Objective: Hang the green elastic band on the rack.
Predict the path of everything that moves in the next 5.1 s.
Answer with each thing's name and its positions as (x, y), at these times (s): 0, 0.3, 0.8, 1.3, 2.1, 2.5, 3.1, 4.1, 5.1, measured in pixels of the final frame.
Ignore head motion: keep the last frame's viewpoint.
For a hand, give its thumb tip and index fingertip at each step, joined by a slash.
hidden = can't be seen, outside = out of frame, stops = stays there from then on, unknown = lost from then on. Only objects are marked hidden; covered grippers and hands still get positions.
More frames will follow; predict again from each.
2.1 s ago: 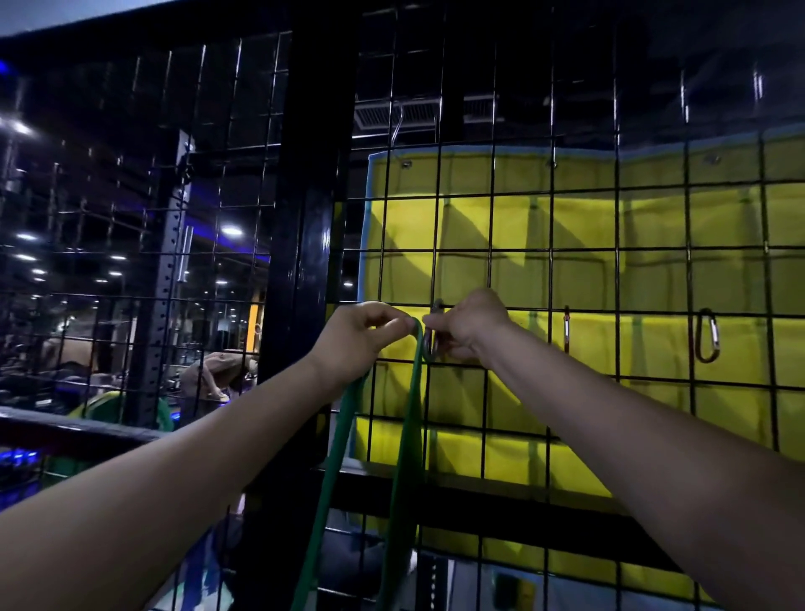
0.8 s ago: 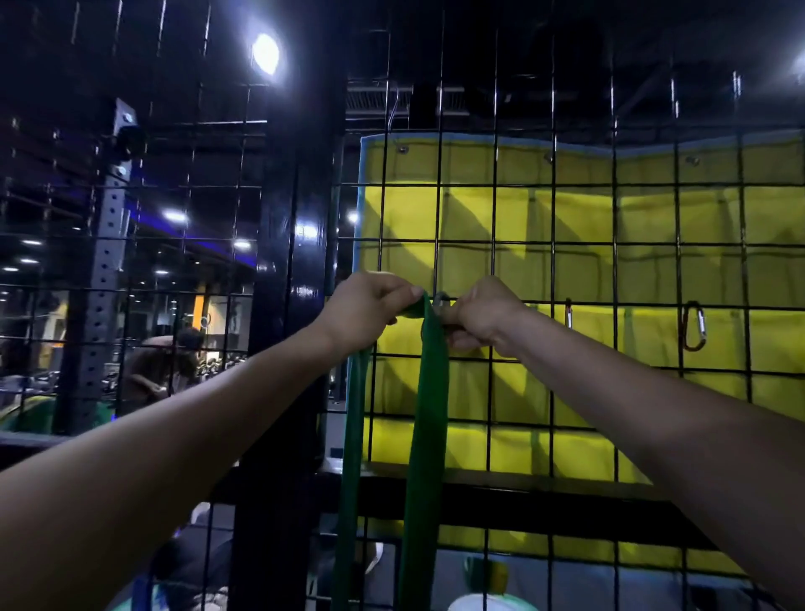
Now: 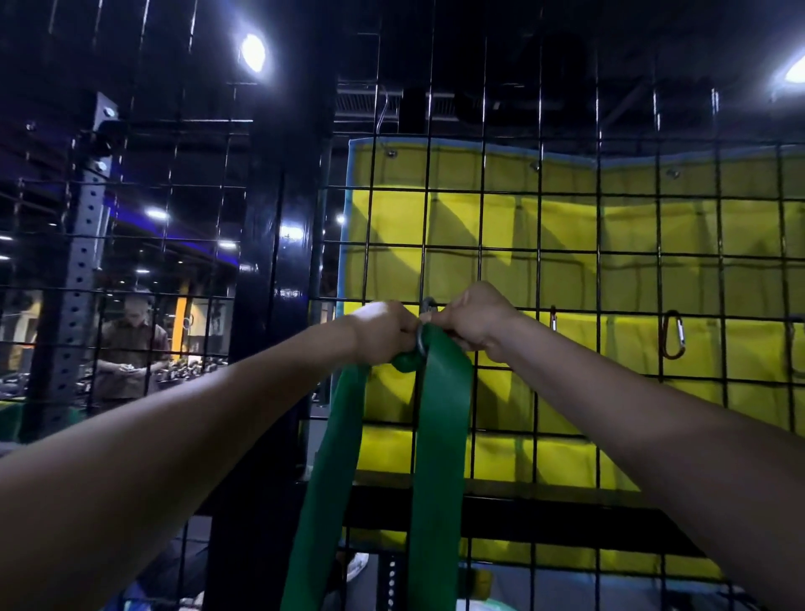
green elastic band: (441, 441) (453, 446) (436, 461) (455, 459) (448, 475) (480, 485) (461, 493) outside outside
silver carabiner: (425, 328) (428, 331) (424, 330) (431, 330) (429, 335) (431, 332) (428, 332) (439, 340) hidden
left hand: (414, 339)/(406, 353) (409, 344)/(409, 353) (415, 352)/(417, 336) (427, 331)/(434, 333) (420, 340)/(430, 337) (421, 340)/(434, 338) (418, 336)/(430, 335) (419, 585)/(385, 495) outside
right hand: (414, 316)/(437, 328) (414, 319)/(430, 329) (418, 320)/(424, 329) (424, 322)/(427, 330) (419, 317)/(427, 330) (422, 318)/(429, 331) (428, 327)/(424, 340) (483, 570)/(488, 473) outside

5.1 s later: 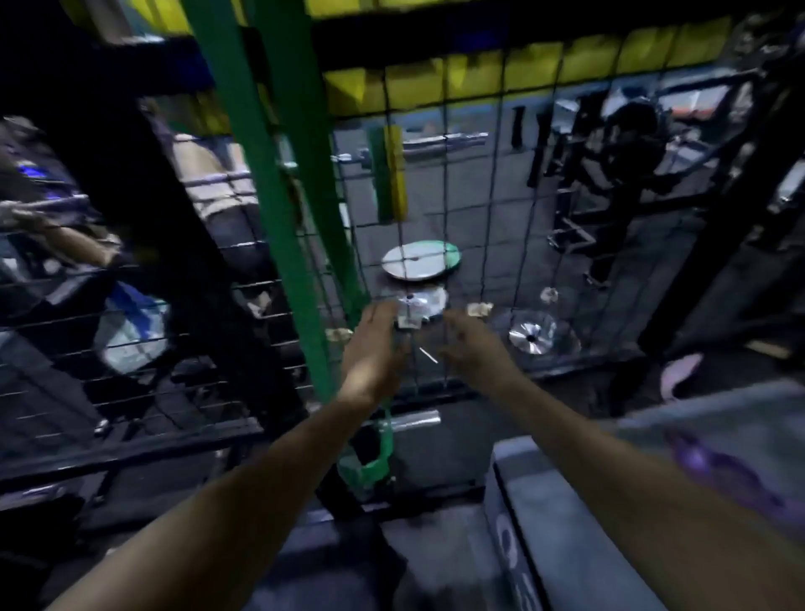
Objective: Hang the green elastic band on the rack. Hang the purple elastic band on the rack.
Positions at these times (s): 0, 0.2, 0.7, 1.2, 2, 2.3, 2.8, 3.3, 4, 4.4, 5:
purple elastic band: (729, 479) (729, 479) (729, 479) (729, 479) (763, 498) (778, 491) (725, 387) (728, 278) outside (793, 257) (633, 203)
left hand: (403, 332)/(398, 304) (513, 387)/(507, 364) (732, 541)/(731, 510) (706, 542)/(717, 526) (707, 512)/(718, 504) (782, 499)/(783, 476) outside outside outside outside/(620, 53) outside
right hand: (427, 353)/(436, 324) (542, 407)/(538, 381) outside (776, 597)/(789, 592) (734, 546)/(759, 521) (772, 496)/(792, 487) outside outside outside outside outside

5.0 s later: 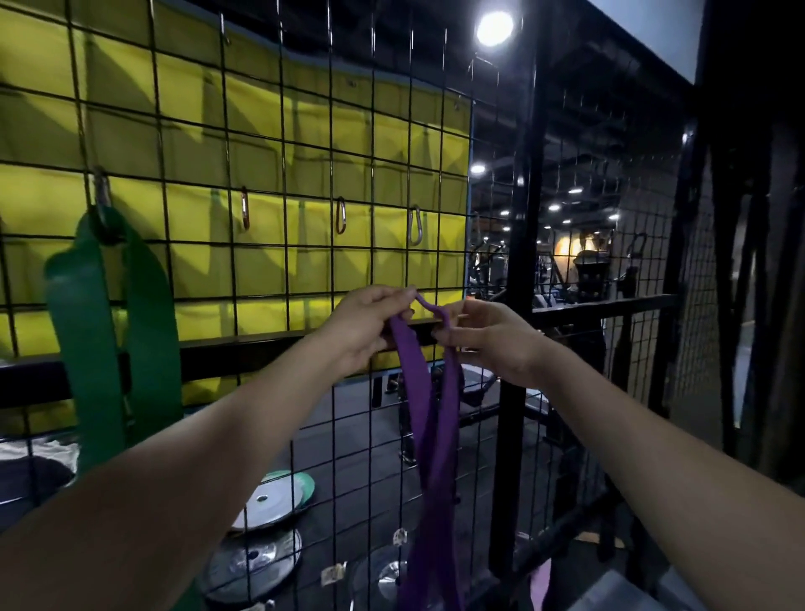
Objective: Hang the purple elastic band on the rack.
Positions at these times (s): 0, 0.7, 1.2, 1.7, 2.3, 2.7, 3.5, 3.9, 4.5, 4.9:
purple elastic band: (435, 466) (321, 436) (273, 383) (249, 341) (247, 321) (251, 324) (261, 332) (263, 330) (266, 338) (268, 342)
left hand: (417, 291)/(420, 298) (356, 280)/(355, 280) (242, 226)/(246, 231) (230, 210)/(237, 215) (223, 182)/(226, 181) (225, 184)/(224, 193) (229, 213)/(221, 230) (249, 218)/(242, 236) (260, 207)/(259, 226) (259, 209)/(252, 227)
right hand: (436, 339)/(436, 325) (365, 286)/(360, 277) (269, 200)/(265, 212) (227, 196)/(240, 212) (234, 195)/(246, 210) (237, 192)/(247, 207) (228, 194)/(250, 207) (230, 190)/(255, 207) (243, 193)/(259, 213) (244, 189)/(260, 214)

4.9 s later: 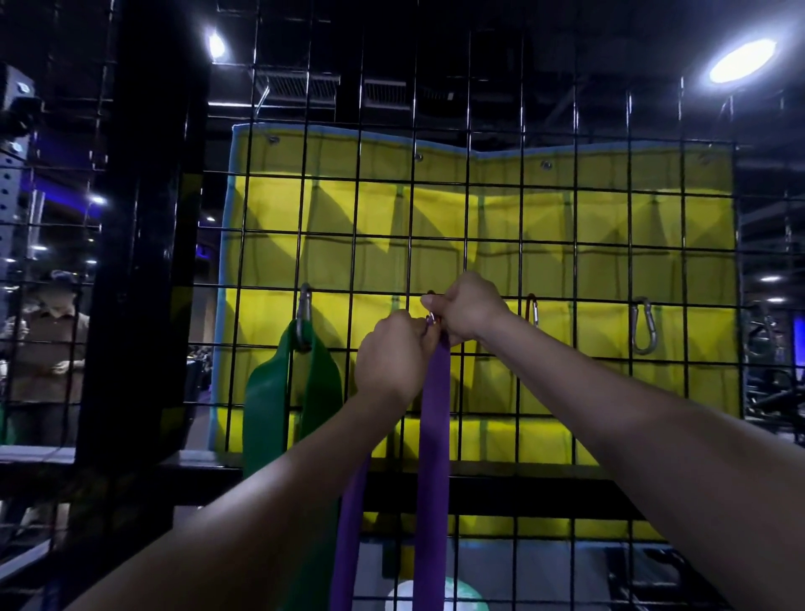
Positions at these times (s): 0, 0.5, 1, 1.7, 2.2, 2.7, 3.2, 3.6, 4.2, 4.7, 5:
purple elastic band: (433, 472) (433, 467) (434, 466) (432, 464) (427, 497) (374, 572) outside outside outside outside outside
left hand: (433, 316)/(425, 334) (439, 325)/(422, 333) (441, 329)/(429, 329) (436, 331)/(429, 331) (430, 373)/(429, 331) (415, 436)/(405, 369) (411, 505)/(399, 413) (403, 575)/(407, 493) outside outside outside
right hand: (420, 294)/(435, 319) (421, 296)/(436, 319) (438, 307)/(441, 321) (429, 307)/(433, 326) (424, 359)/(432, 323) (442, 402)/(461, 364) (451, 459)/(452, 398) (475, 546)/(474, 485) outside outside outside

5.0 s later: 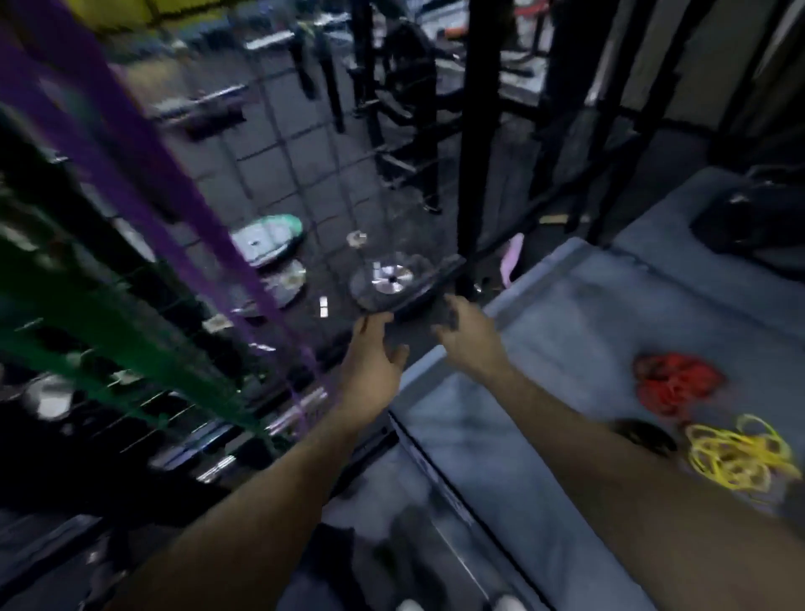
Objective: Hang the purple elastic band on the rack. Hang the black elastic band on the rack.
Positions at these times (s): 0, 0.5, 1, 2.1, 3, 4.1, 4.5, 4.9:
black elastic band: (644, 437) (644, 437) (644, 437) (646, 410) (596, 294) (596, 295) (472, 232) (440, 182)
left hand: (402, 343)/(391, 314) (589, 427)/(587, 404) (598, 474)/(609, 458) (583, 360)/(578, 357) (582, 187)/(603, 186) (490, 73)/(486, 79) outside/(504, 3) outside
right hand: (431, 326)/(440, 300) (643, 443)/(655, 437) (653, 508)/(664, 503) (665, 413)/(666, 421) (655, 157)/(630, 150) (665, 135)/(662, 146) (535, 36)/(528, 54) outside

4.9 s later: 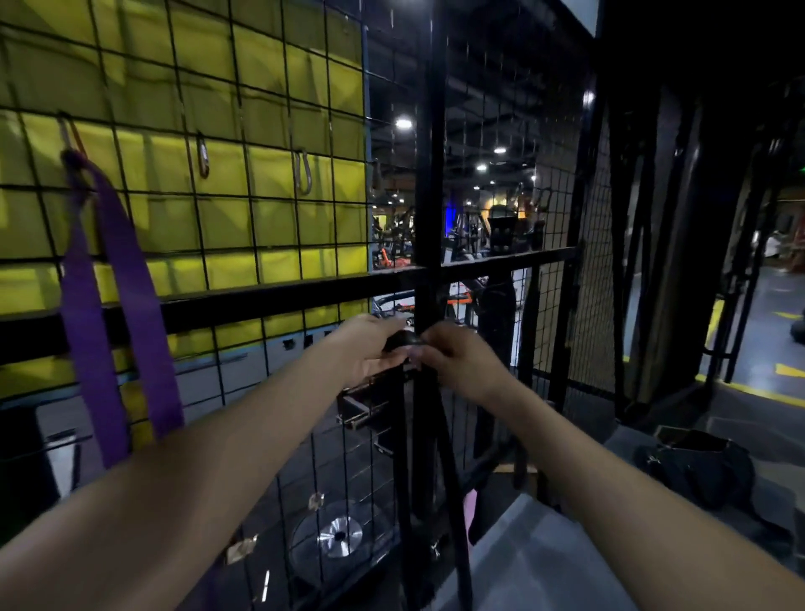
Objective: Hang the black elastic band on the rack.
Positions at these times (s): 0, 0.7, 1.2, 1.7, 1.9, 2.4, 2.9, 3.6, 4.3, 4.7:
black elastic band: (405, 485) (299, 336) (212, 280) (195, 270) (198, 269) (195, 263) (203, 263) (206, 260) (207, 262) (213, 257)
red carabiner: (203, 155) (203, 155) (203, 155) (200, 149) (201, 153) (217, 157) (217, 151) (221, 153) (221, 158) (215, 158)
left hand: (409, 319)/(404, 329) (303, 207)/(305, 221) (213, 156)/(216, 153) (195, 152)/(193, 145) (195, 151)/(199, 147) (198, 149)/(200, 145) (204, 142)/(206, 136) (206, 121)/(214, 121) (200, 121)/(204, 119) (208, 117)/(213, 118)
right hand: (409, 347)/(417, 351) (323, 206)/(328, 219) (245, 173)/(240, 182) (187, 139)/(186, 151) (196, 139)/(194, 149) (200, 142)/(217, 149) (204, 138)/(221, 153) (215, 149)/(213, 152) (216, 141)/(217, 149) (222, 147)/(219, 150)

